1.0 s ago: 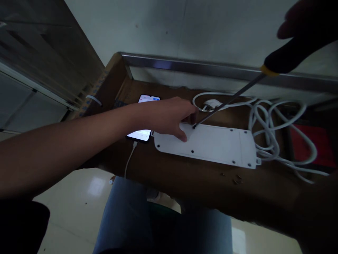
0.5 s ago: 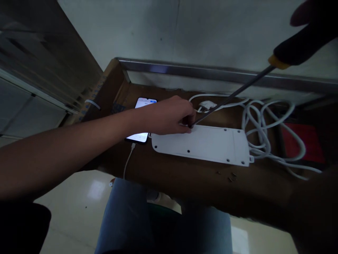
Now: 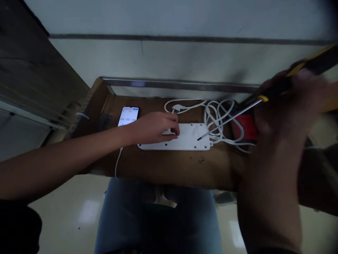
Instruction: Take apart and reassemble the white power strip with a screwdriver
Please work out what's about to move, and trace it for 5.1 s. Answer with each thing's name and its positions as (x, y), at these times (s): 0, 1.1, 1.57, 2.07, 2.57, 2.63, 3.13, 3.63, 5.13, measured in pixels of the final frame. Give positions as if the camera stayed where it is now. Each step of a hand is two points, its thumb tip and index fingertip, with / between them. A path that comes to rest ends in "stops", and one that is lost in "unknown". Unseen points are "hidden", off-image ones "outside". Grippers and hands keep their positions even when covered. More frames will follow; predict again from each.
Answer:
black and yellow screwdriver: (264, 98) hidden (238, 103) (190, 96) (174, 89) (175, 88) (184, 92) (176, 90) (180, 85)
left hand: (176, 137)/(176, 138) (199, 166)/(199, 158) (162, 161)/(166, 118) (156, 149)/(167, 121) (157, 143)/(170, 116) (158, 142)/(170, 115) (158, 142)/(171, 114) (158, 79)/(188, 40) (191, 81)/(207, 53)

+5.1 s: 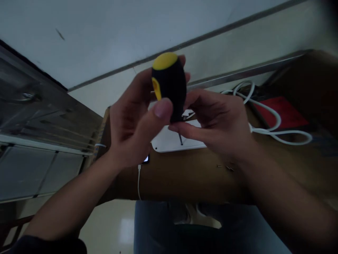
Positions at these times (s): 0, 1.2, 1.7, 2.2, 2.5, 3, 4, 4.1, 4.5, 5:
black and yellow screwdriver: (174, 104) (175, 99) (171, 98) (177, 101) (179, 96) (178, 96) (173, 99) (176, 98) (174, 102) (181, 94)
left hand: (179, 106)/(188, 73) (187, 117)/(181, 77) (175, 103)/(180, 79) (176, 108)/(180, 78) (181, 112)/(173, 83) (184, 107)/(180, 95) (183, 110)/(189, 87) (170, 82)/(197, 68) unknown
right hand: (174, 136)/(170, 112) (168, 132)/(180, 117) (167, 130)/(174, 115) (170, 130)/(180, 117) (169, 131)/(180, 111) (170, 129)/(179, 110) (169, 136)/(182, 110) (174, 128)/(179, 115) (171, 132)/(181, 114) (170, 131)/(182, 113)

